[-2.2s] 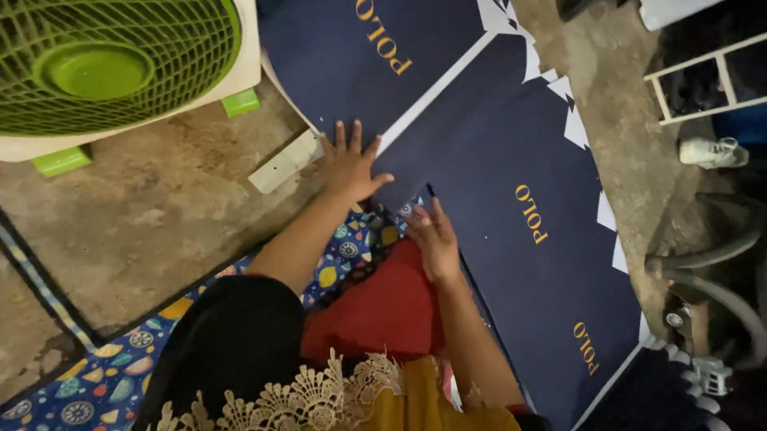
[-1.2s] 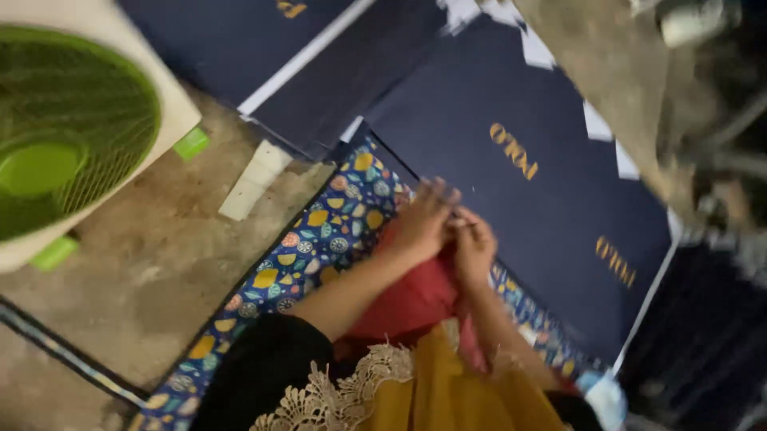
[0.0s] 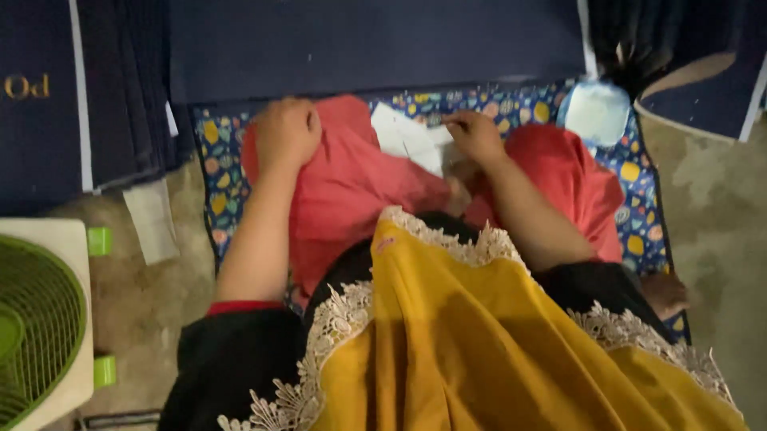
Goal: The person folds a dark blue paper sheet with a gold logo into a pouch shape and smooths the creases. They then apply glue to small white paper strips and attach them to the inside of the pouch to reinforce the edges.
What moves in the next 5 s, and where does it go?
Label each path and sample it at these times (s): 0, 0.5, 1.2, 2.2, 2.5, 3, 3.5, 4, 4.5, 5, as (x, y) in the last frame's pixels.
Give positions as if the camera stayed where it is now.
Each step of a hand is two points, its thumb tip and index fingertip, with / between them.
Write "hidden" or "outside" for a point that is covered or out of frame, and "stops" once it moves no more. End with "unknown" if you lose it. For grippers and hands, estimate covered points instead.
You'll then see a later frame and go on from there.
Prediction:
bundle of white paper strips: (410, 138) (410, 138) (416, 120) (420, 73) (428, 109) (426, 114) (380, 63) (379, 62) (359, 56) (359, 51)
left hand: (314, 114)/(310, 117) (312, 115)/(310, 115) (405, 132)/(418, 91) (406, 116)/(397, 105) (401, 145)/(402, 123) (410, 139)/(403, 138) (397, 85)/(389, 78) (394, 78)/(386, 65) (377, 67)/(366, 55) (382, 65)/(377, 54)
right hand: (447, 124)/(443, 120) (434, 158)/(410, 120) (431, 141)/(427, 96) (450, 136)/(451, 123) (452, 108)/(460, 97) (440, 138)/(469, 82) (436, 171)/(459, 120) (436, 72)/(451, 82) (403, 160)/(409, 111) (401, 121)/(397, 102)

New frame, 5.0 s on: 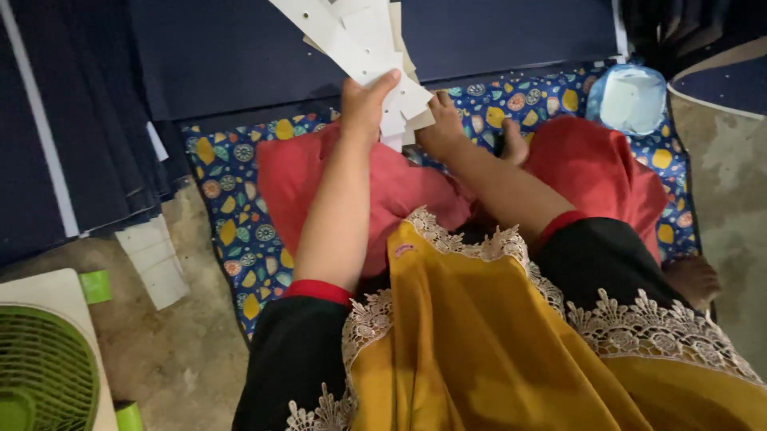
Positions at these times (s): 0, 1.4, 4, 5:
bundle of white paper strips: (372, 60) (347, 52) (363, 17) (429, 1)
left hand: (397, 73)/(388, 58) (370, 62)/(362, 47) unknown
right hand: (412, 124)/(406, 103) (409, 92)/(393, 58) outside (446, 25)/(446, 3)

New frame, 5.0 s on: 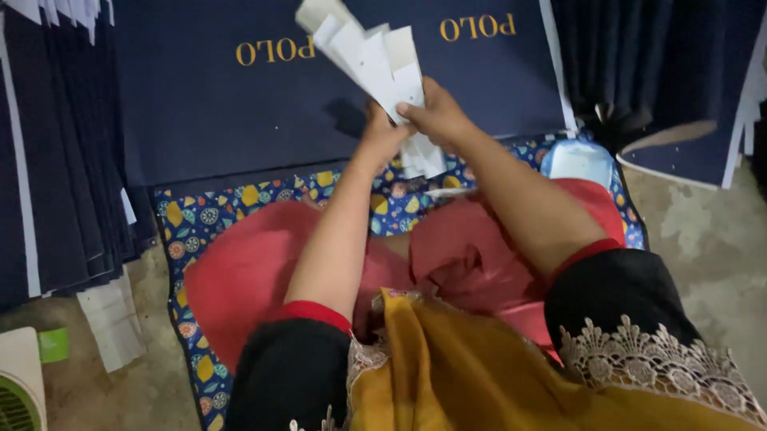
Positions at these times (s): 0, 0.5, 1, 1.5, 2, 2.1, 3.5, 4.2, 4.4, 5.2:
navy paper sheet with gold POLO logos and white back: (330, 66) (330, 66) (330, 66) (330, 66) (330, 66) (330, 66) (330, 66) (320, 53) stops
bundle of white paper strips: (386, 81) (411, 108) (405, 103) (411, 106) (407, 116) (410, 110) (402, 181) stops
left hand: (411, 120)/(389, 89) (340, 96)/(333, 93) (343, 96)/(340, 85) (350, 100)/(347, 84) (387, 119)/(372, 98) (387, 121)/(385, 106) (372, 155)/(368, 144) (381, 147)/(389, 130) (379, 137)/(388, 126) (380, 141)/(385, 122)
right hand: (399, 104)/(401, 84) (419, 120)/(407, 99) (409, 114)/(403, 96) (409, 116)/(403, 101) (412, 121)/(391, 102) (411, 124)/(393, 102) (428, 156)/(426, 148) (410, 117)/(414, 103) (420, 112)/(424, 110) (439, 121)/(431, 121)

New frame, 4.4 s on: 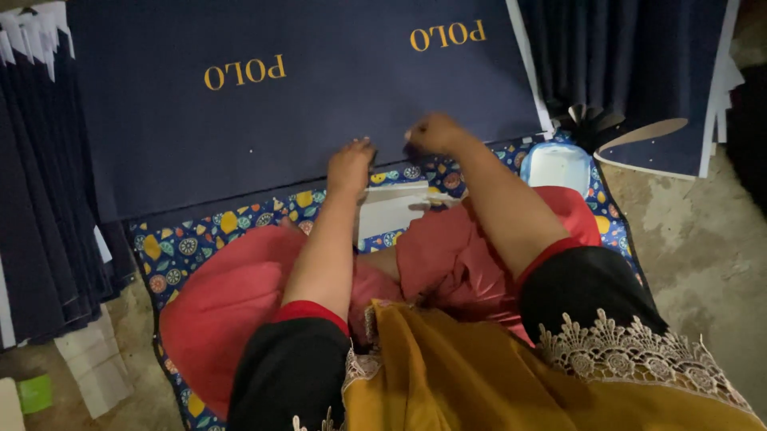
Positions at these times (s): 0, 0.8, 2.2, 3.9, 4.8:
navy paper sheet with gold POLO logos and white back: (306, 78) (298, 83) (337, 69) (290, 71) (300, 130)
left hand: (367, 163)/(375, 151) (368, 168)/(372, 147) (356, 150)/(365, 133) (249, 206)/(246, 191) (260, 196)/(234, 198)
right hand: (407, 136)/(411, 133) (427, 144)/(419, 143) (482, 74)/(480, 68) (418, 95)/(407, 91) (413, 149)/(415, 135)

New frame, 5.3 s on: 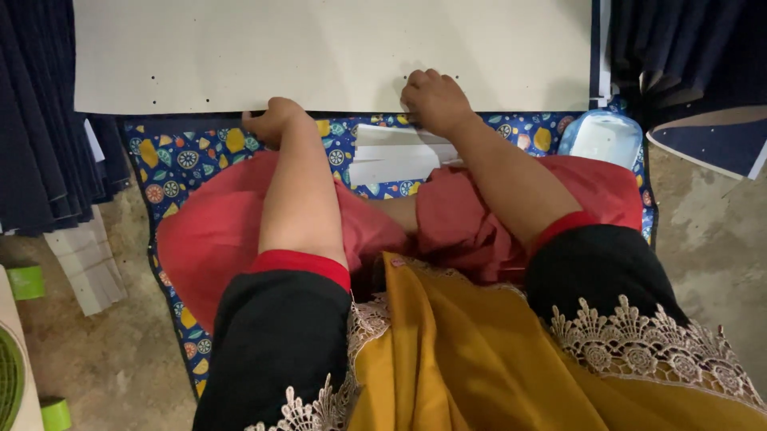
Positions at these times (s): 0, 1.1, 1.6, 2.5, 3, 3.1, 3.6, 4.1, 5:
navy paper sheet with gold POLO logos and white back: (333, 43) outside outside outside outside outside outside outside (369, 34)
left hand: (273, 112)/(247, 111) (399, 43)/(406, 41) (404, 52)/(409, 53) (399, 77)/(408, 69) (401, 39)/(403, 45) (399, 37)/(401, 48) (412, 38)/(416, 37) (404, 38)/(408, 41) (389, 100)/(383, 80)
right hand: (416, 109)/(411, 100) (409, 55)/(412, 39) (410, 56)/(415, 52) (491, 22)/(485, 9) (428, 44)/(433, 7) (423, 48)/(419, 30) (424, 39)/(426, 36) (435, 38)/(432, 42) (439, 127)/(437, 100)

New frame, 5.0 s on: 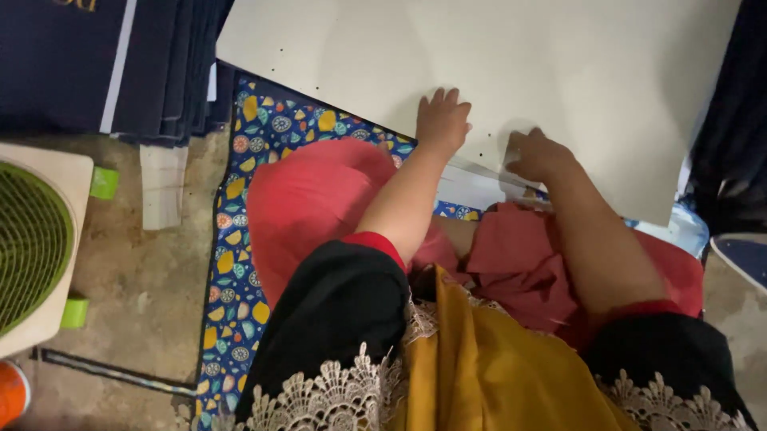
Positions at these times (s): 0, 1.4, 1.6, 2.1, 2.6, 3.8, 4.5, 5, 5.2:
navy paper sheet with gold POLO logos and white back: (473, 66) (455, 63) (452, 70) (454, 80) stops
few white paper strips: hidden hidden hidden hidden hidden (536, 142) (503, 177) (492, 164) (499, 163)
left hand: (470, 128)/(470, 110) (464, 128)/(472, 95) (464, 126)/(474, 94) (462, 128)/(473, 97) (486, 165)/(481, 153) (523, 158)/(514, 150) (522, 155)/(509, 120) (504, 149)/(475, 120) (517, 145)/(491, 115)
right hand: (508, 165)/(512, 141) (519, 129)/(530, 98) (518, 130)/(531, 97) (521, 131)/(532, 102) (522, 128)/(525, 125) (529, 150)/(532, 154) (537, 152)/(563, 160) (526, 135)/(540, 139) (537, 138)/(548, 148)

